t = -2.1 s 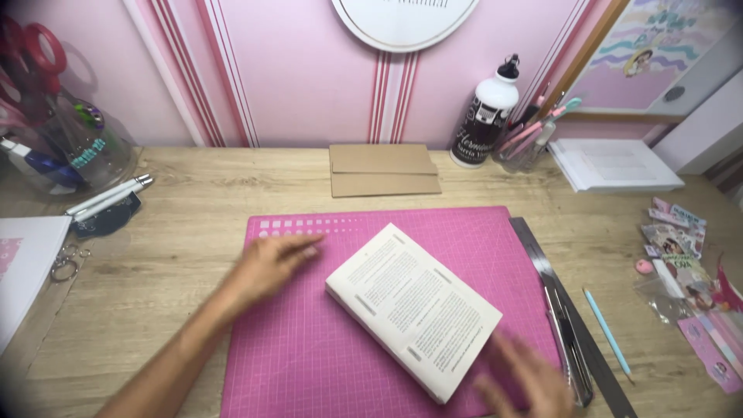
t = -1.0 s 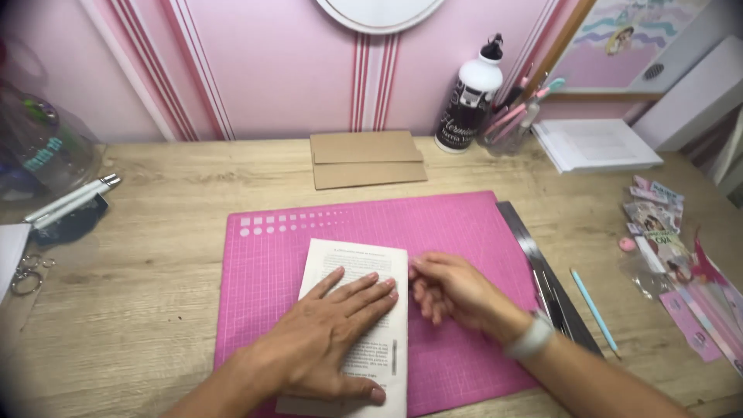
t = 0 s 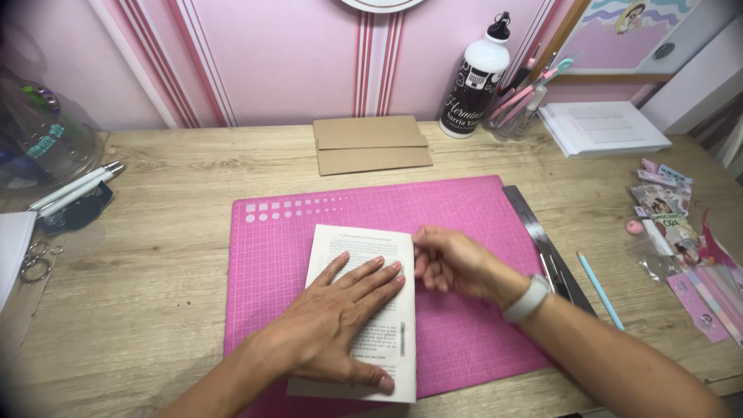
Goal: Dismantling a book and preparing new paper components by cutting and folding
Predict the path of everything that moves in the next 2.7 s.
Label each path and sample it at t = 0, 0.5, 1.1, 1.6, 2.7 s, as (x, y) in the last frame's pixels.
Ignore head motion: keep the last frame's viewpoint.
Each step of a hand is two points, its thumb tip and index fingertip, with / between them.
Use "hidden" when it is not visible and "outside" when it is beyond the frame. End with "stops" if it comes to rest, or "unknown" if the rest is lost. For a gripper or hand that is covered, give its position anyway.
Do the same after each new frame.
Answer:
coverless book: (358, 313) (358, 313) (350, 314) (358, 280) (371, 288)
left hand: (393, 387)/(406, 277) (390, 396)/(405, 278) (329, 309)/(297, 250) (317, 289)/(271, 236) (292, 255)/(286, 214)
right hand: (413, 245)/(416, 256) (414, 379)/(423, 395) (384, 337)/(399, 277) (385, 328)/(419, 249) (419, 311)/(424, 277)

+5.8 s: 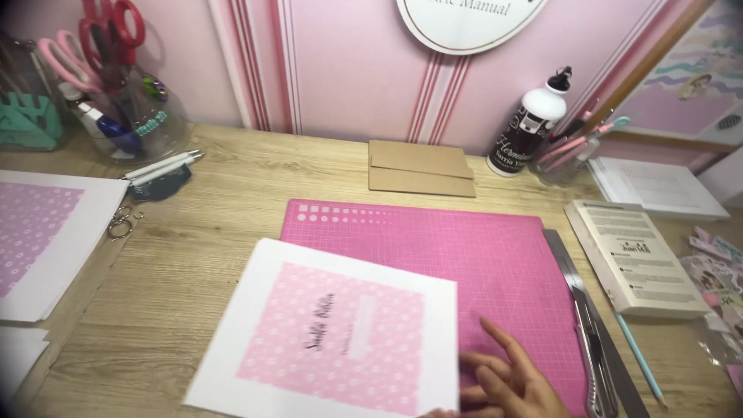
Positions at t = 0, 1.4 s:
right hand: (485, 370)/(481, 321) (567, 323)/(575, 309)

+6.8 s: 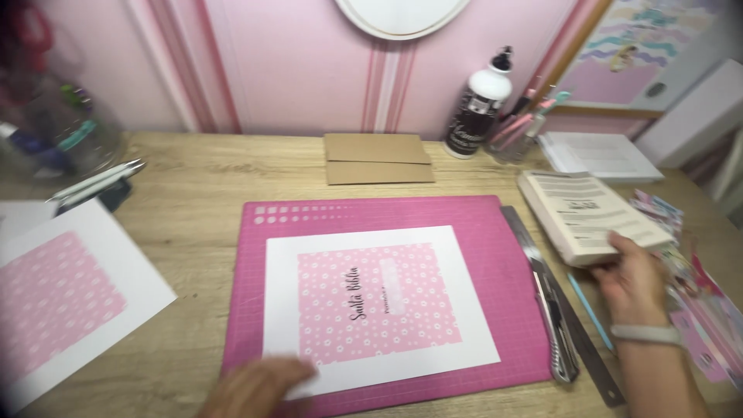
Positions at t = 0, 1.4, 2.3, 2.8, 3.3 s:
coverless book: (590, 217) (376, 263) (563, 180) (658, 185) (583, 221)
right hand: (606, 237)/(628, 225) (421, 252)/(414, 231) (630, 193)/(621, 179) (723, 201)/(741, 201) (588, 289)/(623, 282)

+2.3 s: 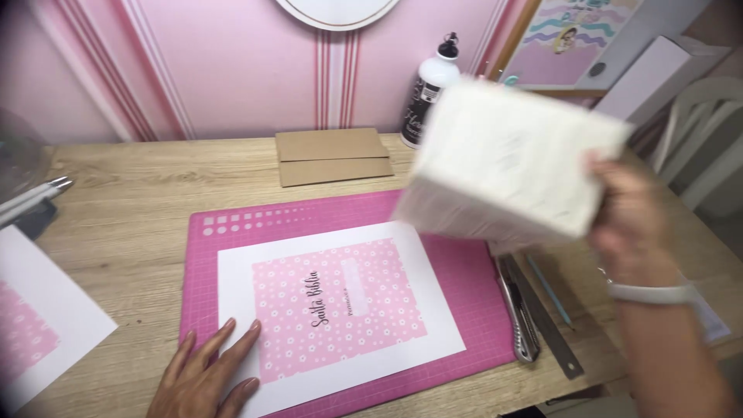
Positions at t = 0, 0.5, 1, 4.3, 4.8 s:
coverless book: (511, 160) (599, 158) (535, 201) stops
metal ruler: (536, 308) (536, 308) (536, 308) (409, 294) (408, 296)
left hand: (256, 382)/(254, 324) (255, 382)/(253, 326) (253, 386)/(252, 328) (399, 286)/(383, 239) (400, 288)/(383, 240)
right hand: (571, 168)/(563, 155) (655, 169)/(671, 167) (540, 264)/(573, 255) unknown

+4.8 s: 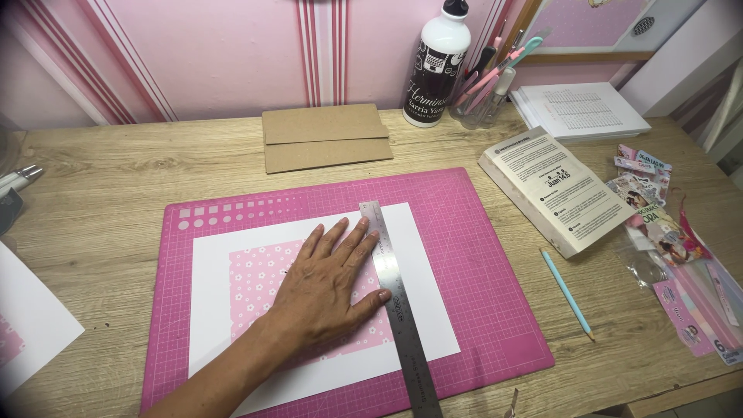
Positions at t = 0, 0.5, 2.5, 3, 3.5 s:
metal ruler: (398, 307) (403, 311) (407, 301) (449, 280) (491, 259)
silver utility knife: hidden (552, 388) hidden hidden (555, 360)
left hand: (391, 296)/(375, 237) (401, 310)/(383, 233) (419, 247)/(410, 211) (435, 224)/(424, 166) (308, 266)/(292, 219)

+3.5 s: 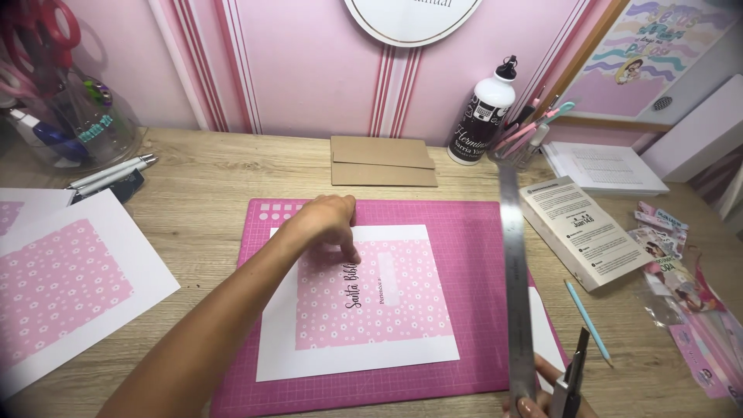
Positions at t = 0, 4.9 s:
metal ruler: (515, 284) (419, 313)
silver utility knife: (571, 381) (524, 394)
left hand: (358, 265)/(347, 225) (423, 313)/(407, 239)
right hand: (518, 402)/(518, 356) (507, 409)/(547, 374)

